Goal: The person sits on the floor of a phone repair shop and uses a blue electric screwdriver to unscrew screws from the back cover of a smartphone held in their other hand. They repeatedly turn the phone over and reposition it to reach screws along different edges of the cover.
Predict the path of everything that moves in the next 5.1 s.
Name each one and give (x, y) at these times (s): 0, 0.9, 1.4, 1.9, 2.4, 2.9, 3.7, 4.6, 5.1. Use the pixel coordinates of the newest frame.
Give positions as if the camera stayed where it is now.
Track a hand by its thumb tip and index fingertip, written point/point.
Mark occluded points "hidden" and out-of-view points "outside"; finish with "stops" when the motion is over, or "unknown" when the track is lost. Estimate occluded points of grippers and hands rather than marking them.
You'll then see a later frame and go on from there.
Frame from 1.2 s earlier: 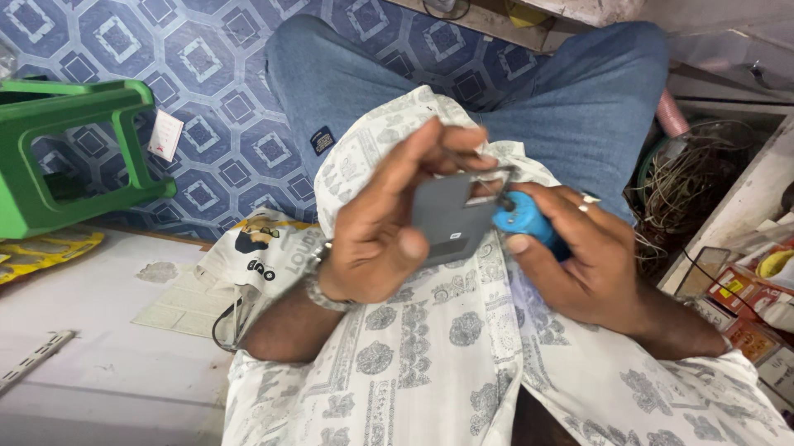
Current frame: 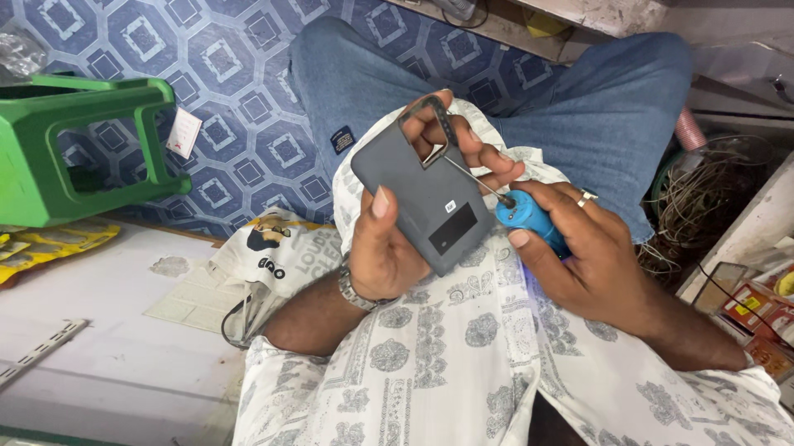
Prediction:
dark gray phone back cover: (422, 186) (427, 205) (426, 204) (424, 204) (430, 208) (433, 211) (431, 203) stops
left hand: (382, 192)/(441, 101) (358, 213)/(439, 144) (363, 222)/(440, 143) (356, 223)/(436, 143) (363, 228)/(444, 155) (364, 224)/(446, 155) (361, 221)/(448, 148) (349, 210)/(448, 159) (343, 210)/(444, 139)

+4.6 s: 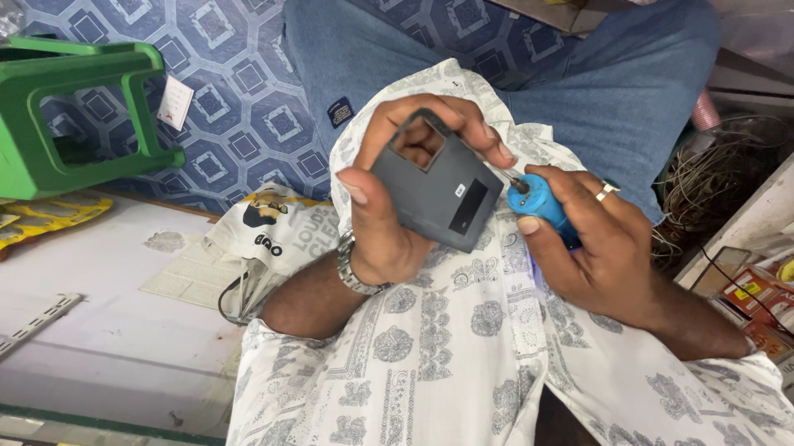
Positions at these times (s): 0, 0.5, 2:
left hand: (343, 184)/(456, 130) (336, 184)/(451, 107) (370, 192)/(477, 108)

